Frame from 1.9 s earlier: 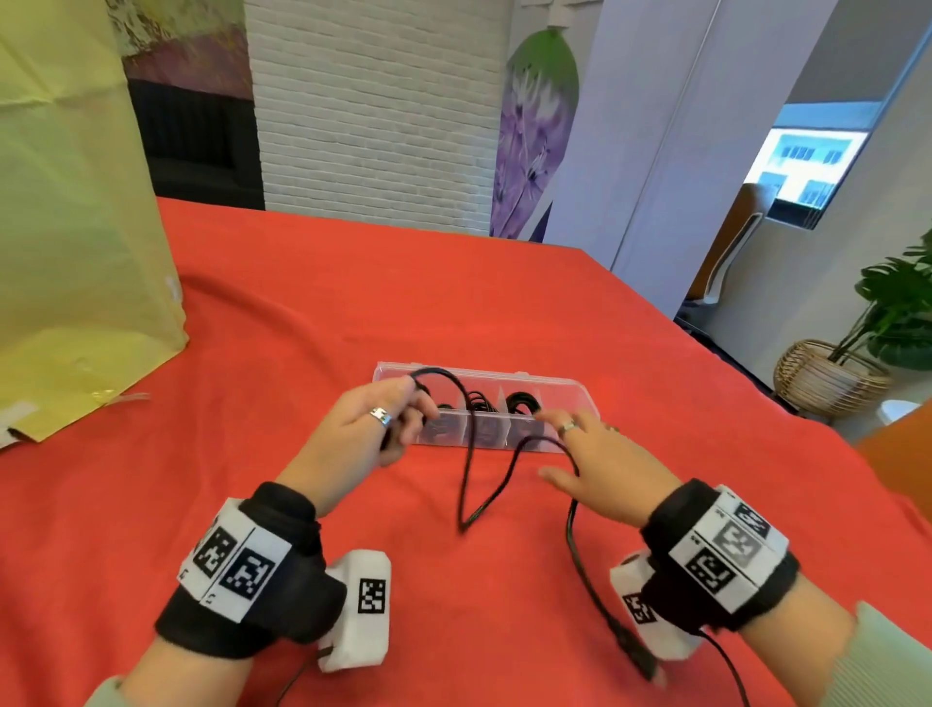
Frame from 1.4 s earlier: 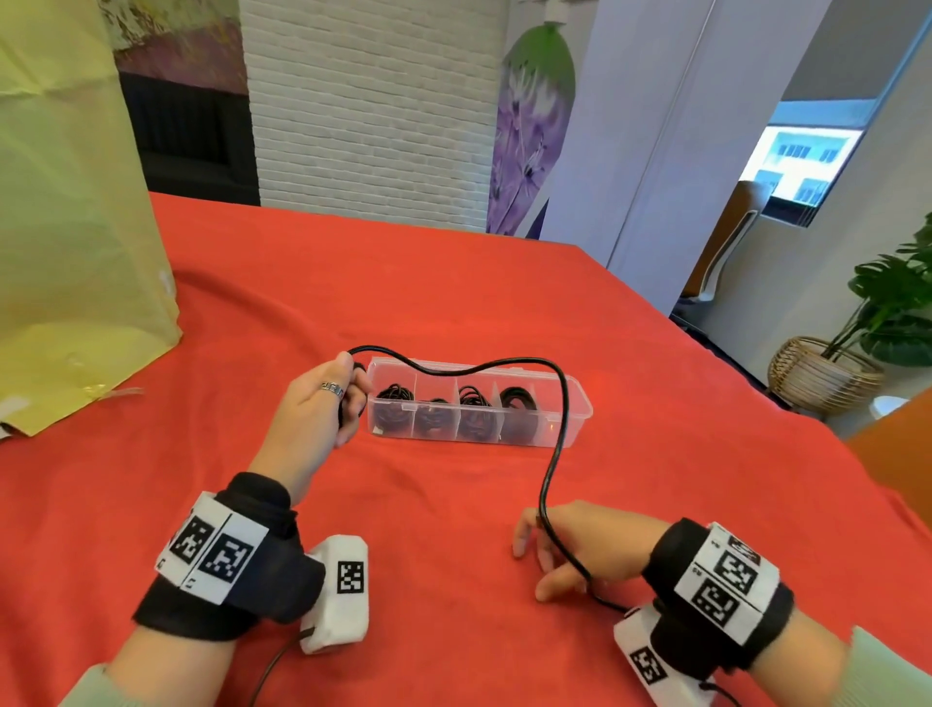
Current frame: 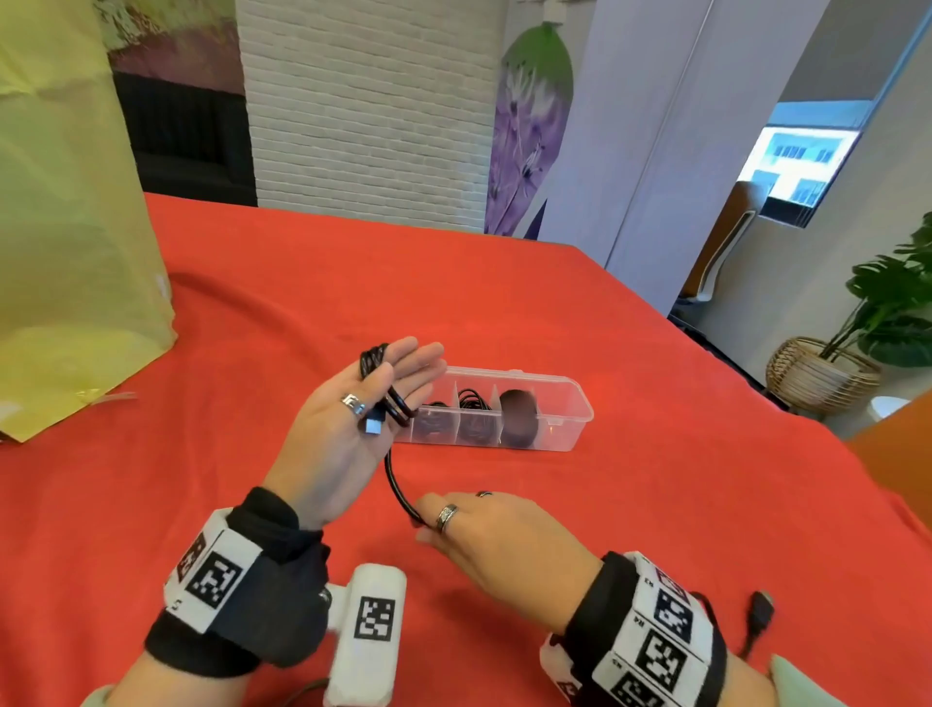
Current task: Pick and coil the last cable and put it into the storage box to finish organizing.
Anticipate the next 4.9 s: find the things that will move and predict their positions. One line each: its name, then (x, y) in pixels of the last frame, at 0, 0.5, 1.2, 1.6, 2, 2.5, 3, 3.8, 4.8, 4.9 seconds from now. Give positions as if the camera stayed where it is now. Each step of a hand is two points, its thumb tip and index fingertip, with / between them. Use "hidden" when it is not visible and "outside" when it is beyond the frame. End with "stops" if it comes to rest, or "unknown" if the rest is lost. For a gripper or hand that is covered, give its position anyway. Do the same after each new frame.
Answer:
black USB cable: (387, 404) (436, 454) (398, 411) (420, 400) (438, 433) (344, 386) (446, 441) (446, 435) stops
left hand: (395, 363)/(418, 341) (454, 395)/(494, 462) (396, 360)/(434, 348) (447, 401)/(464, 413) (462, 447)/(482, 459) (357, 350)/(375, 319) (458, 411)/(488, 451) (448, 406)/(461, 419) (442, 412)/(457, 427) (445, 413)/(453, 420)
right hand: (418, 536)/(432, 532) (465, 405)/(459, 402) (446, 508)/(456, 496) (482, 433)/(479, 432) (476, 394)/(490, 403) (421, 530)/(427, 512) (467, 383)/(462, 387) (453, 399)/(435, 428) (450, 390)/(450, 421) (449, 394)/(445, 410)

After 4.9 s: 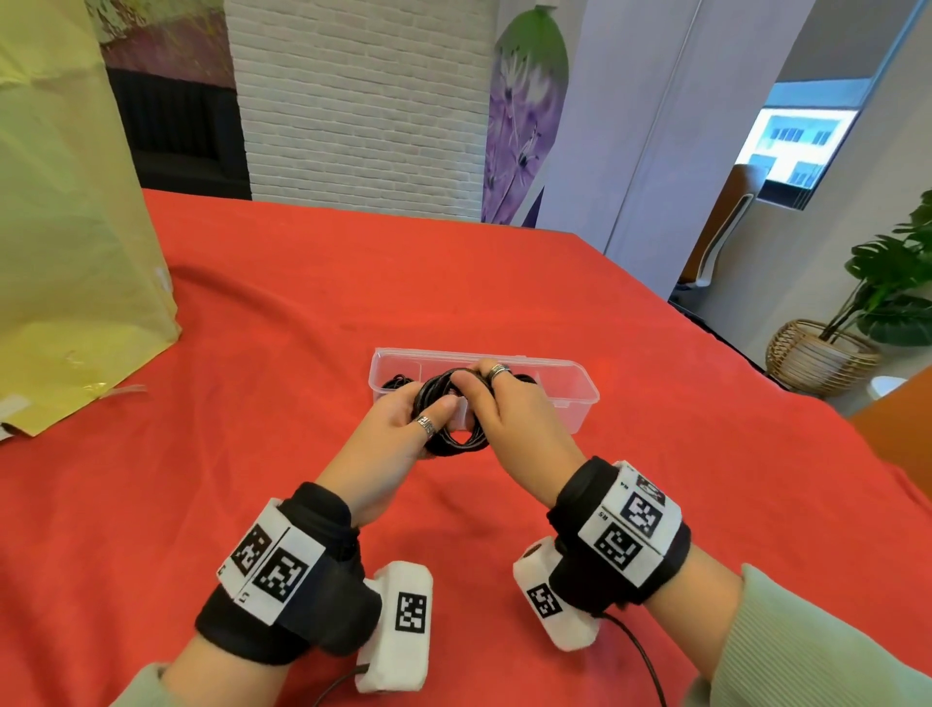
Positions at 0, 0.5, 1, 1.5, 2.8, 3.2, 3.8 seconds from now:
black USB cable: (450, 414) (468, 445) (454, 422) (442, 420) (397, 387) (401, 401) (540, 368)
left hand: (455, 394)/(463, 402) (466, 408)/(466, 430) (439, 397)/(440, 391) (425, 396)/(444, 375) (428, 379)/(435, 369) (434, 364)/(446, 374) (536, 408)/(561, 398)
right hand: (458, 376)/(455, 391) (470, 369)/(476, 373) (451, 383)/(438, 398) (432, 446)/(432, 394) (426, 411)/(433, 389) (435, 421)/(439, 403) (512, 369)/(537, 375)

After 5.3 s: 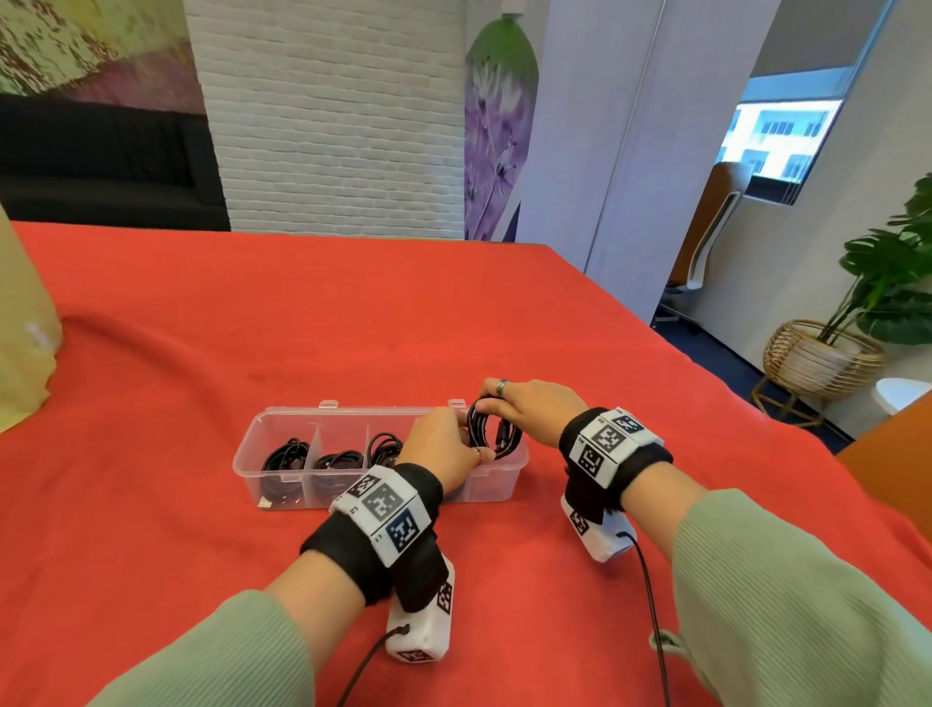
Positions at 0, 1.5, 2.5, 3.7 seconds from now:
black USB cable: (494, 426) (502, 452) (500, 456) (495, 461)
left hand: (498, 454)/(487, 440) (494, 455)/(489, 467) (502, 476)/(501, 475) (484, 491)/(500, 459)
right hand: (474, 401)/(482, 405) (506, 460)/(496, 438) (509, 469)/(508, 442) (513, 461)/(515, 458)

